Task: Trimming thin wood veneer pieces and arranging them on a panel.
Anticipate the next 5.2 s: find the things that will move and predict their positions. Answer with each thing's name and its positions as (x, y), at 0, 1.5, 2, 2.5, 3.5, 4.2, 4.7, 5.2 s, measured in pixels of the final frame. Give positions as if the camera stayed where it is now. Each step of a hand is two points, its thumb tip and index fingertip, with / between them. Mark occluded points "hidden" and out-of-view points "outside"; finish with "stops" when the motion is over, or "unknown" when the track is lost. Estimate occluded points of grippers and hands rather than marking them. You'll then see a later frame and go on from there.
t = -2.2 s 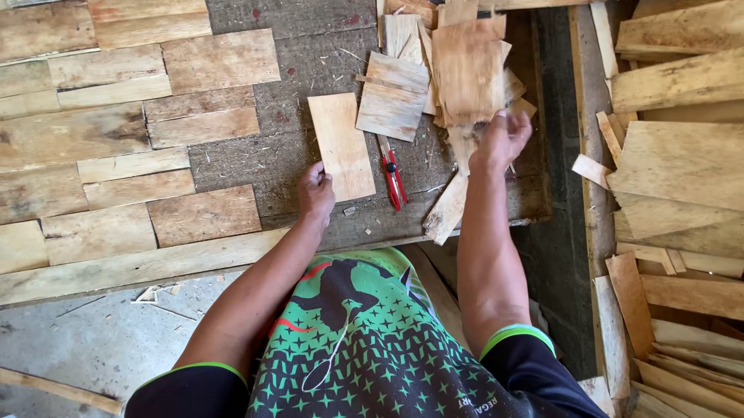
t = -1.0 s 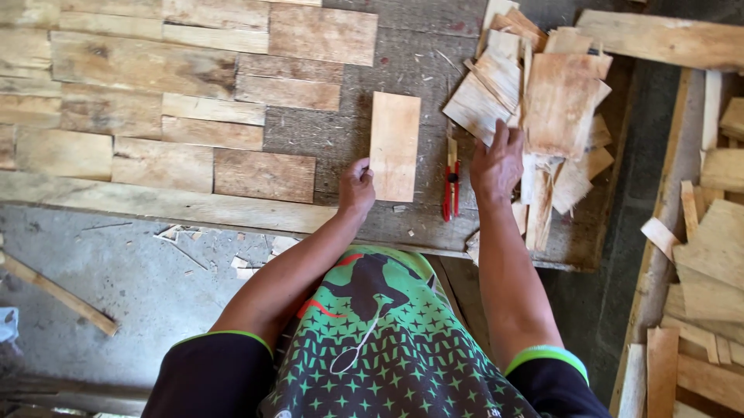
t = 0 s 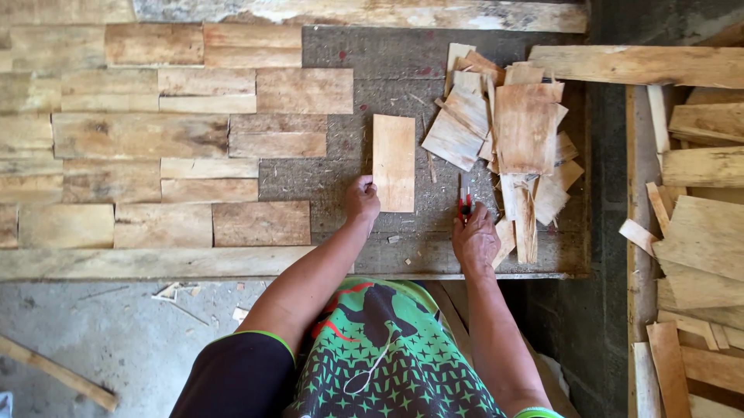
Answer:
smooth orange-tan rectangular wood piece: (394, 163) (414, 167) (405, 163) (420, 132) (408, 159) (426, 166) (485, 177) (439, 143)
pale yellowish veneer sheet: (707, 238) outside (741, 219) (394, 166) (318, 164) (343, 156) (361, 156) (462, 221)
red utility knife: (464, 204) (456, 250) stops
left hand: (374, 186)/(376, 181) (394, 197)/(391, 189) (384, 190)/(385, 181) (343, 155)/(364, 157) (283, 197)/(273, 196) (306, 191)/(295, 187) (320, 188)/(308, 184) (391, 217)/(390, 199)
right hand: (457, 219)/(476, 206) (728, 259)/(714, 259) (729, 245)/(715, 247) (452, 191)/(450, 189) (397, 206)/(431, 164) (447, 184)/(450, 179) (504, 206)/(497, 192) (465, 205)/(467, 181)

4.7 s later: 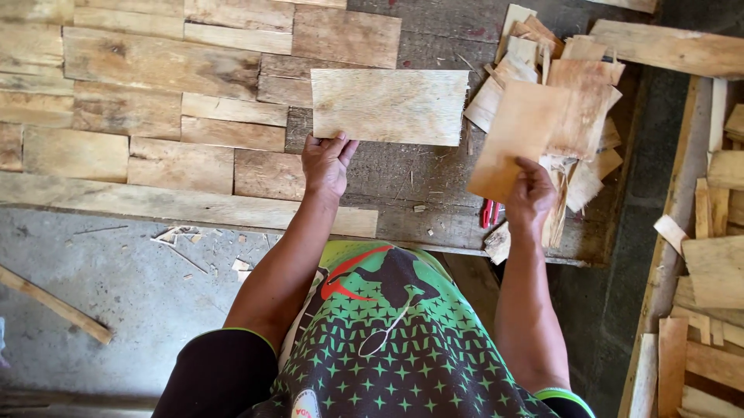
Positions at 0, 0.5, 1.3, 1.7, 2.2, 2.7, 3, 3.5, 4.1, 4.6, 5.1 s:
smooth orange-tan rectangular wood piece: (517, 142) (494, 91) (444, 123) (519, 97) (472, 145) (429, 151) (425, 148) (435, 151) (434, 151) (432, 150) (432, 121)
pale yellowish veneer sheet: (388, 106) (481, 188) (456, 162) (444, 154) (424, 149) (427, 121) (418, 117) (444, 126) (448, 129) (447, 127) (443, 97)
left hand: (343, 133)/(331, 127) (412, 174)/(411, 156) (422, 175)/(419, 147) (389, 162)/(390, 154) (387, 167)/(388, 161) (375, 158)/(377, 159) (382, 157)/(378, 155) (383, 149)/(380, 144) (385, 144)/(387, 144) (386, 147)/(380, 141) (391, 128)/(378, 115)
right hand: (529, 175)/(525, 160) (505, 162)/(512, 137) (495, 141)/(500, 144) (527, 145)/(551, 135) (492, 148)/(492, 149) (448, 127)/(455, 135) (444, 126)/(450, 129) (485, 167)/(488, 163) (480, 165)/(484, 164) (470, 167)/(485, 160) (483, 132)/(488, 129)

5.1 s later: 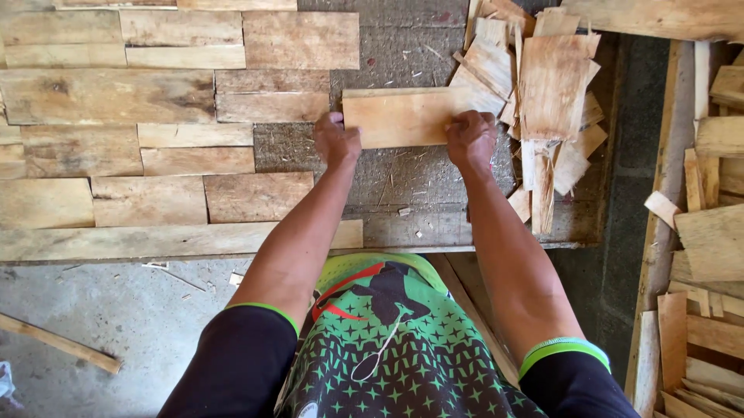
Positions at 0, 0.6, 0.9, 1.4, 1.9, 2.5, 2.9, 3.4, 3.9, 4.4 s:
pale yellowish veneer sheet: (407, 93) (413, 78) (415, 75) (408, 73) (404, 80) (403, 88) stops
whitish square veneer offcut: (481, 81) (480, 104) (492, 90) (500, 70) (509, 73) stops
left hand: (356, 132)/(341, 119) (356, 122)/(342, 113) (356, 121)/(341, 112) (354, 122)/(340, 111) (358, 122)/(346, 114) (349, 121)/(347, 115) (349, 121)/(346, 112) (348, 120)/(332, 105) (347, 121)/(333, 99) (344, 116)/(340, 100)
right hand: (453, 126)/(458, 122) (470, 71)/(458, 65) (495, 80)/(469, 53) (501, 52)/(513, 40) (439, 142)/(458, 107) (441, 150)/(455, 115) stops

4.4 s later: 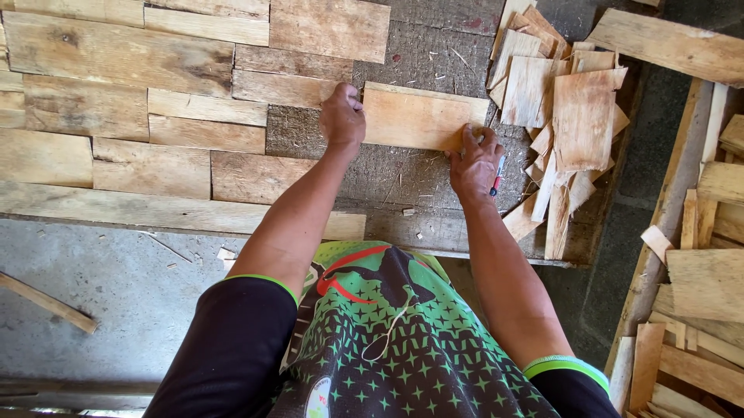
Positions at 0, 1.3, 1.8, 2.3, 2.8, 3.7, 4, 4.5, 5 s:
pale yellowish veneer sheet: (428, 93) (489, 119) stops
red utility knife: (496, 180) (494, 186) (488, 146) (477, 138) (475, 154) (487, 132) (480, 126) (474, 127) (469, 174)
left hand: (358, 110)/(357, 94) (406, 144)/(433, 125) (405, 145)/(434, 128) (408, 143)/(433, 128) (415, 141)/(434, 122) (414, 142)/(429, 129) (421, 137)/(432, 129) (415, 142)/(431, 131) (411, 140)/(428, 127)
right hand: (451, 157)/(467, 127) (471, 202)/(495, 194) (472, 178)/(485, 140) (464, 181)/(473, 131) (469, 193)/(470, 150) (475, 173)/(482, 128) (472, 168)/(476, 121) (470, 161)/(470, 125) (461, 203)/(460, 170)

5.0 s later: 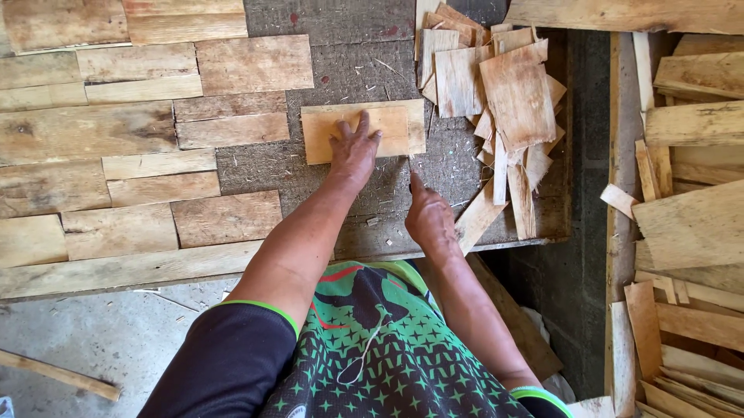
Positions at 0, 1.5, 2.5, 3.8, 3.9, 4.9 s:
smooth orange-tan rectangular wood piece: (356, 135) (371, 136) stops
red utility knife: (412, 176) (415, 161) (399, 159) stops
left hand: (365, 152)/(380, 136) (358, 188)/(380, 144) (370, 185)/(389, 146) (373, 188)/(390, 147) (372, 187)/(390, 147) (365, 157)/(389, 135)
right hand: (424, 203)/(416, 172) (430, 196)/(424, 153) (409, 194)/(409, 153) (410, 194)/(407, 155) stops

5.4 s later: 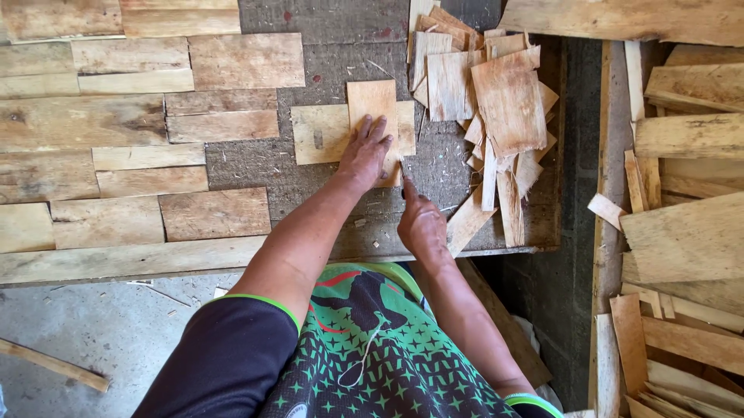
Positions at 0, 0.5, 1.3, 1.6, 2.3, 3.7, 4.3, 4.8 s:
red utility knife: (403, 179) (402, 120) (403, 141) (403, 170) (402, 123) (405, 117) (406, 150) (414, 178)
left hand: (380, 175)/(390, 135) (376, 171)/(390, 120) (372, 158)/(392, 121) (388, 153)/(392, 121) (367, 162)/(393, 124) (372, 162)/(394, 124) (383, 167)/(399, 125) (374, 163)/(397, 126)
right hand: (415, 211)/(409, 177) (424, 148)/(410, 119) (419, 154)/(415, 135) (418, 190)/(411, 163) (416, 152)/(413, 117) (420, 151)/(416, 113) (421, 175)/(412, 142) (430, 191)/(420, 170)

